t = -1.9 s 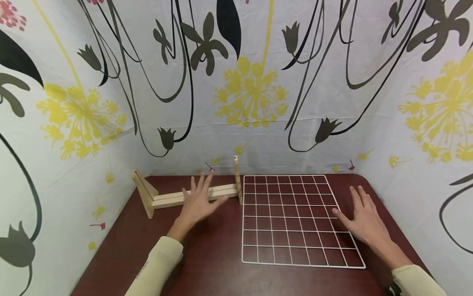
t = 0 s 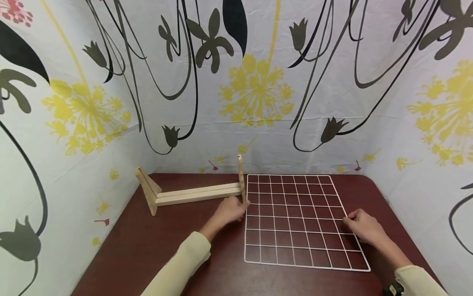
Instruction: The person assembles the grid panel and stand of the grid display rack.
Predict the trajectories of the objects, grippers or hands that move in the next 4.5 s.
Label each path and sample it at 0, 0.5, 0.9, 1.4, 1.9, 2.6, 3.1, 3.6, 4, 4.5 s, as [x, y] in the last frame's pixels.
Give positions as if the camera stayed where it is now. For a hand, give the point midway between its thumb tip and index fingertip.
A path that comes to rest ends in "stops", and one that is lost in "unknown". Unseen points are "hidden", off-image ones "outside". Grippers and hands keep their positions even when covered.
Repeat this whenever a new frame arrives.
left hand: [250, 209] [252, 212] [252, 211] [254, 216] [252, 213] [249, 211] [253, 199] [252, 197] [252, 196] [251, 190]
right hand: [352, 218] [351, 221] [354, 223] [355, 227] [355, 228] [354, 228] [355, 227] [357, 229] [358, 224] [361, 216]

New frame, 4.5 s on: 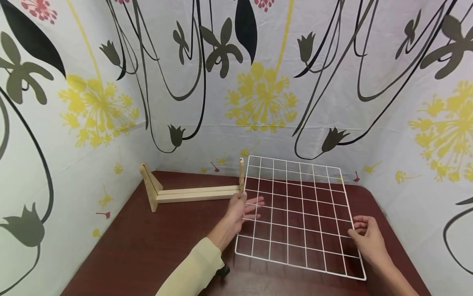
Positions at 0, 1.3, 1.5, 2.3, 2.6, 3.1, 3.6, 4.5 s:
white wire grid panel: [298, 211] [296, 188] [294, 183] [285, 173] [285, 174] [287, 178] [288, 177] [293, 177]
left hand: [252, 193] [242, 174] [237, 169] [223, 162] [221, 166] [224, 169] [226, 169] [232, 170]
right hand: [358, 224] [361, 201] [357, 198] [352, 189] [353, 188] [352, 192] [368, 194] [291, 180]

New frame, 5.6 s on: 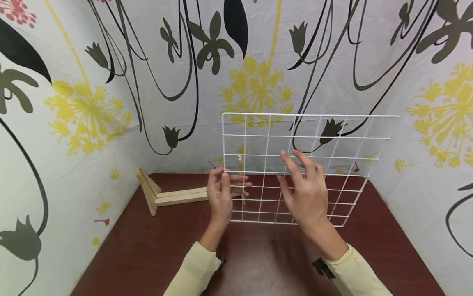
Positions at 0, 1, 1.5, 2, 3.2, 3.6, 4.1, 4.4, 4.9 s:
white wire grid panel: [299, 176] [300, 179] [305, 179] [308, 179] [302, 180] [301, 180] [305, 179] stops
wooden rack stand: [198, 194] [198, 194] [198, 194] [198, 194] [199, 194] [204, 193] [211, 192] [213, 191] [224, 190]
left hand: [232, 173] [233, 175] [187, 170] [154, 178] [141, 171] [150, 175] [158, 172] [161, 170] [173, 168]
right hand: [285, 164] [292, 164] [296, 164] [298, 165] [292, 168] [290, 168] [294, 167] stops

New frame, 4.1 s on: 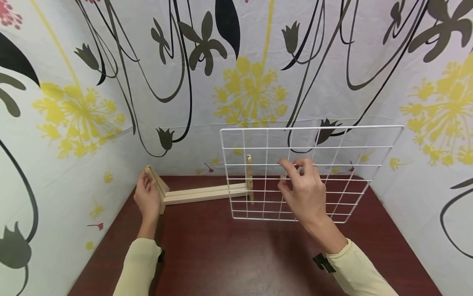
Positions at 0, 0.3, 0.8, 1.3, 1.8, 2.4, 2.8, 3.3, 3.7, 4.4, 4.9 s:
white wire grid panel: [299, 180] [301, 182] [299, 183] [299, 183] [300, 180] [301, 185] [298, 182] [292, 163] [288, 146] [283, 129] [279, 130]
wooden rack stand: [206, 193] [208, 193] [219, 191] [233, 190] [250, 189] [265, 188] stops
left hand: [152, 174] [155, 172] [168, 170] [183, 168] [204, 167] [218, 165] stops
right hand: [288, 168] [290, 169] [287, 171] [287, 172] [287, 171] [288, 170] [285, 167] [276, 149] [270, 134] [263, 119] [263, 118]

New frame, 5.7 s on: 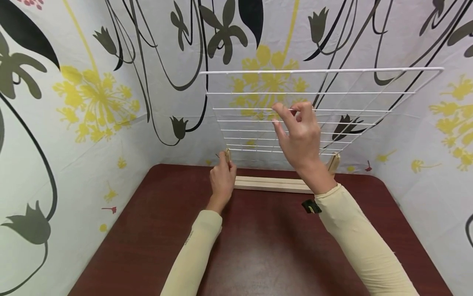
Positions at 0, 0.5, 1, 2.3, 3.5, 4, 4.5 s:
white wire grid panel: [297, 123] [295, 120] [295, 121] [295, 115] [293, 107] stops
left hand: [233, 159] [233, 159] [233, 138] [226, 86] [228, 74] [229, 70] [232, 71]
right hand: [279, 111] [278, 110] [279, 111] [318, 114] [386, 62] [380, 62] [376, 65]

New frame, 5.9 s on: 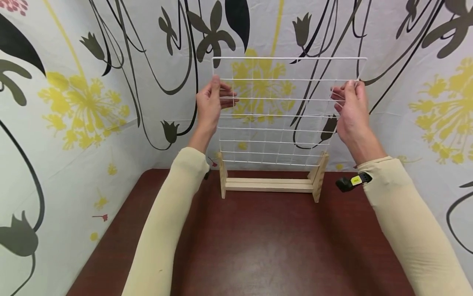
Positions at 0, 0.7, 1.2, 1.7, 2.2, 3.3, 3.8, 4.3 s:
white wire grid panel: [279, 120] [281, 120] [279, 124] [276, 131] [276, 132] [277, 138] [276, 145] [274, 149]
left hand: [227, 82] [230, 82] [228, 87] [228, 97] [228, 99] [229, 105] [229, 115] [225, 122]
right hand: [350, 83] [354, 89] [349, 92] [343, 100] [343, 102] [339, 113] [336, 121] [333, 126]

